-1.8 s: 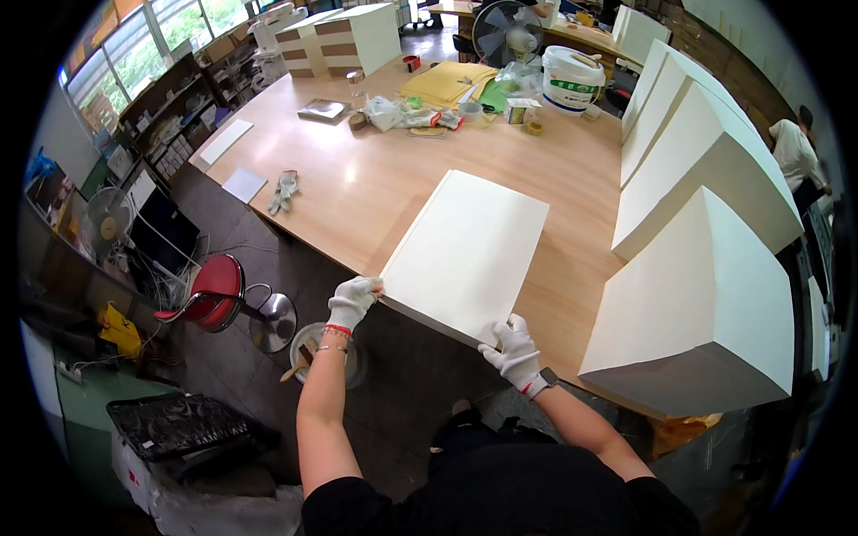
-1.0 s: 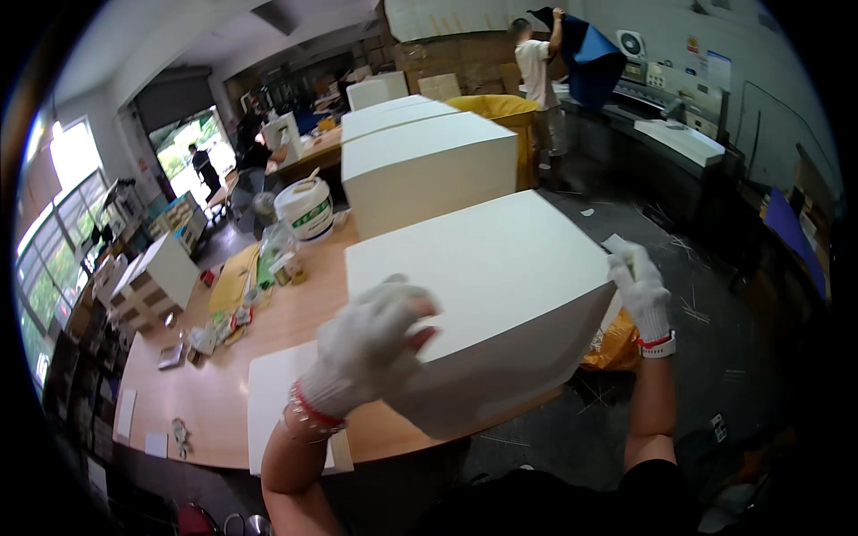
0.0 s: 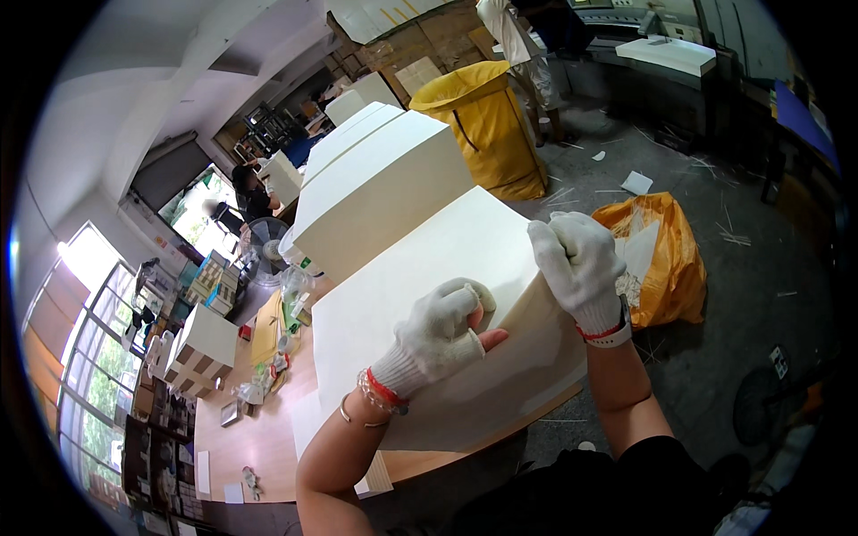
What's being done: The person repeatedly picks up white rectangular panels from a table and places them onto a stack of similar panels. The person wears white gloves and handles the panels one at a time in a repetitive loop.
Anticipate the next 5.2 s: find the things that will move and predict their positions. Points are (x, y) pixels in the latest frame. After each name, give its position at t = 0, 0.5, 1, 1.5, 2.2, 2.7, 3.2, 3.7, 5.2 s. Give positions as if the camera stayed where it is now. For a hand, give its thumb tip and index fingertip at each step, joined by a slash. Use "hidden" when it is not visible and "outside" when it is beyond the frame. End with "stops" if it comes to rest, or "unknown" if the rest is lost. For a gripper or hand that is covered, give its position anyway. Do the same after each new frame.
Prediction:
bundle of white paper sheets: (416, 279) (411, 281) (413, 284) (410, 285) (409, 285) (410, 285) (409, 286) (409, 286) (395, 308)
left hand: (499, 340)/(470, 324) (504, 338)/(505, 300) (498, 333)/(509, 299) (488, 328)/(508, 297) (494, 330)/(515, 293) (503, 338)/(515, 299) (492, 331)/(511, 297) (503, 331)/(513, 295) (504, 303)/(501, 259)
right hand: (535, 252)/(533, 231) (537, 247)/(532, 226) (537, 245)/(532, 222) (534, 236)/(538, 233) (534, 244)/(534, 229) (535, 240)/(532, 228) (536, 236)/(535, 236) (538, 236)/(534, 231) (524, 311)/(518, 295)

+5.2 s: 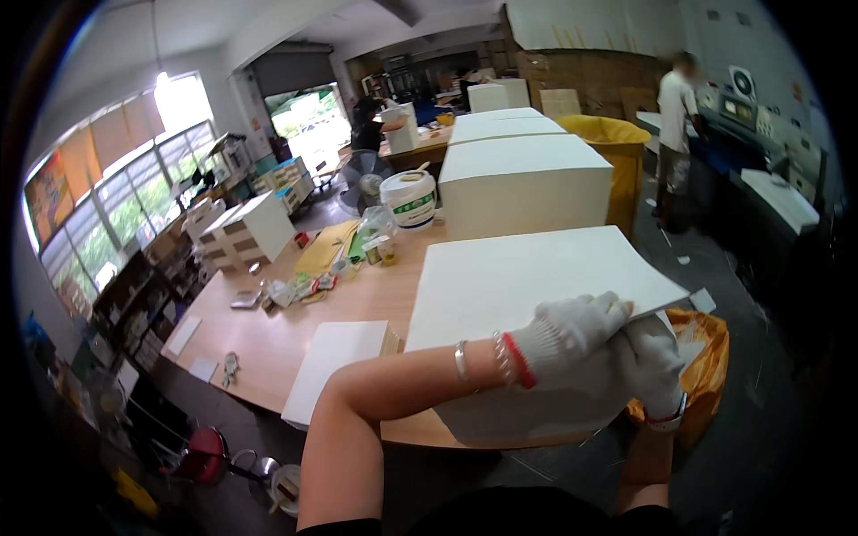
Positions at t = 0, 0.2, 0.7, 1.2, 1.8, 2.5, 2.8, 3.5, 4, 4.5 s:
bundle of white paper sheets: (530, 281) (489, 238) (329, 196) (245, 228) (331, 376) (330, 377) (329, 379) (405, 338) stops
bundle of white paper sheets: hidden (528, 294) (528, 294) (528, 294) (528, 294) (528, 294) (528, 294) (528, 294) (552, 279) (538, 273)
left hand: (610, 321)/(626, 286) (540, 229)/(546, 167) (288, 185)/(273, 159) (290, 251)/(260, 230) (321, 386)/(313, 373) (302, 421)/(302, 417) (302, 425)/(299, 422) (337, 347)/(334, 336) (581, 341)/(586, 327) (595, 349)/(585, 333)
right hand: (617, 336)/(618, 322) (623, 326)/(622, 316) (421, 377)/(426, 362) (349, 374)/(359, 331) (375, 407)/(384, 395) (376, 443)/(378, 423) (377, 443)/(375, 423) (632, 366)/(625, 346) (662, 311)/(674, 320) (651, 296)/(655, 280)

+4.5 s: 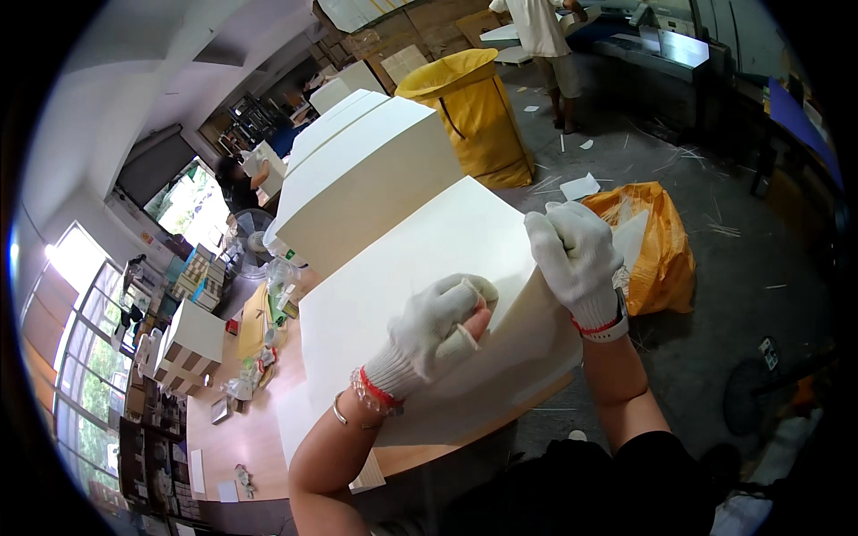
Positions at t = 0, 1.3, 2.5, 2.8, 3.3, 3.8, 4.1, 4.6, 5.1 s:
left hand: (494, 330)/(472, 321) (500, 330)/(503, 285) (495, 325)/(498, 288) (494, 327)/(510, 290) (488, 320)/(501, 287) (494, 320)/(508, 285) (501, 328)/(511, 284) (487, 323)/(511, 284) (497, 328)/(500, 292)

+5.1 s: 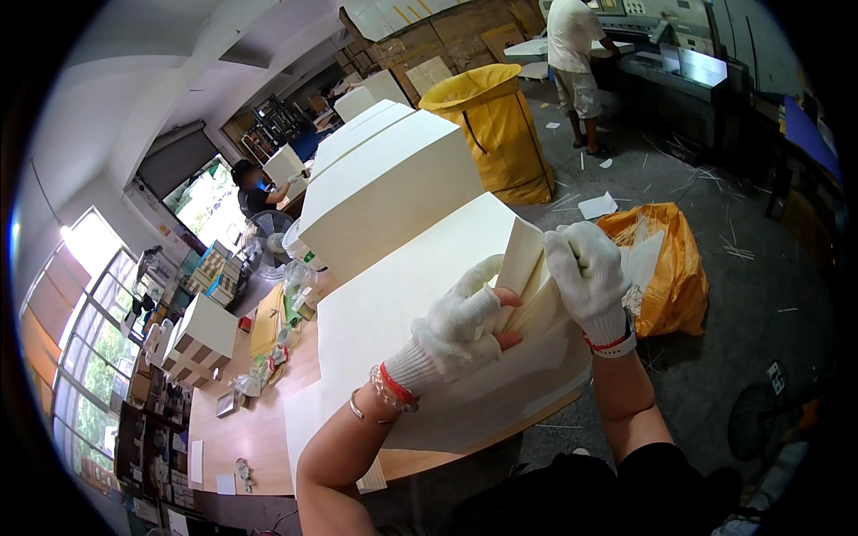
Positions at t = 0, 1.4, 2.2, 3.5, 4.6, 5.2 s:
bundle of white paper sheets: (421, 281) (223, 292) (283, 388) (331, 438) (308, 420) (308, 420)
bundle of white paper sheets: hidden (437, 298) (437, 298) (437, 298) (452, 276) (425, 280)
left hand: (509, 339)/(514, 305) (170, 323)/(150, 308) (302, 390)/(262, 375) (325, 494)/(321, 493) (474, 359)/(468, 342) (511, 341)/(483, 329)
right hand: (550, 252)/(544, 236) (366, 438)/(358, 424) (373, 436)/(365, 426) (389, 482)/(382, 465) (588, 274)/(597, 271) (546, 265)/(545, 245)

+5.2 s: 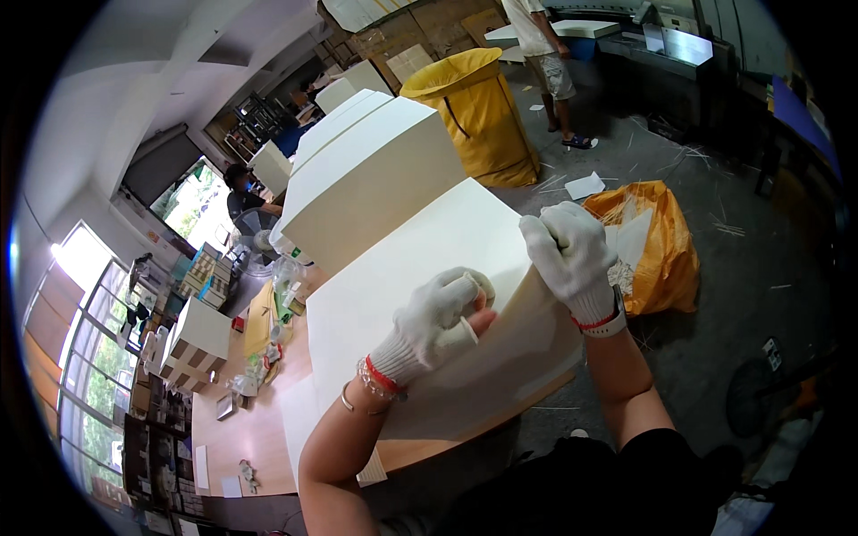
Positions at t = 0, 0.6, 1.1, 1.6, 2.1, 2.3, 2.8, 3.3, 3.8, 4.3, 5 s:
left hand: (497, 326)/(467, 315) (497, 332)/(502, 289) (494, 322)/(502, 283) (487, 318)/(503, 284) (504, 324)/(513, 279) (507, 327)/(515, 285) (497, 322)/(510, 287) (494, 321)/(510, 289) (488, 323)/(507, 284) (495, 316)/(503, 280) (496, 316)/(498, 275)
right hand: (528, 247)/(527, 227) (528, 241)/(531, 224) (525, 232)/(537, 240) (528, 243)/(529, 227) (528, 242)/(527, 228) (531, 239)/(528, 229) (532, 236)/(531, 230) (528, 235)/(532, 235) (530, 233)/(536, 238) (534, 236)/(531, 233) (534, 267)/(534, 249)

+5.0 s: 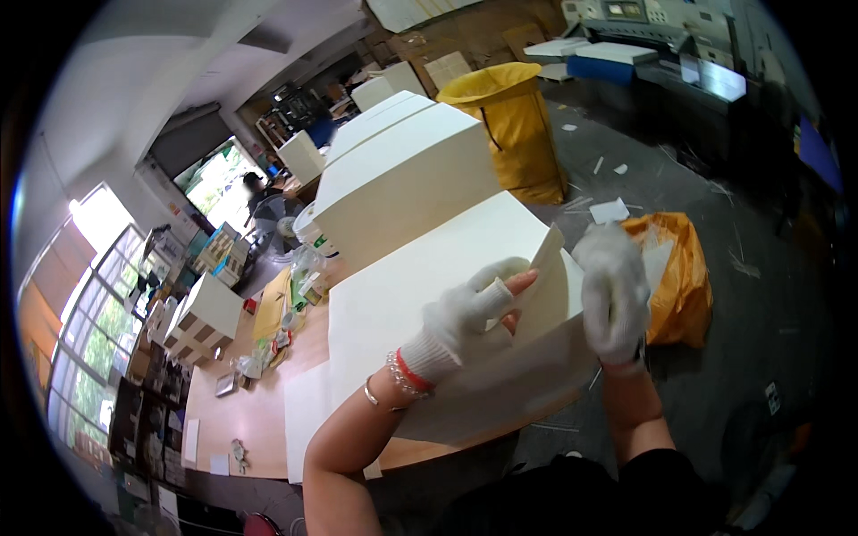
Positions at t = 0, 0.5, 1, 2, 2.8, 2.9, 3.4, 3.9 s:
bundle of white paper sheets: (436, 275) (438, 282) (247, 267) (311, 391) (338, 418) (338, 418) (337, 421) (309, 415)
left hand: (523, 325)/(531, 285) (506, 297)/(508, 250) (196, 298)/(176, 275) (326, 403)/(306, 387) (319, 478)/(316, 468) (320, 479)/(316, 470) (315, 478)/(311, 472) (284, 400)/(277, 398)
right hand: (565, 282)/(568, 265) (549, 307)/(542, 294) (371, 421)/(363, 406) (367, 431)/(365, 416) (380, 469)/(374, 455) (380, 469)/(373, 456) (378, 472)/(370, 456) (569, 285)/(563, 265)

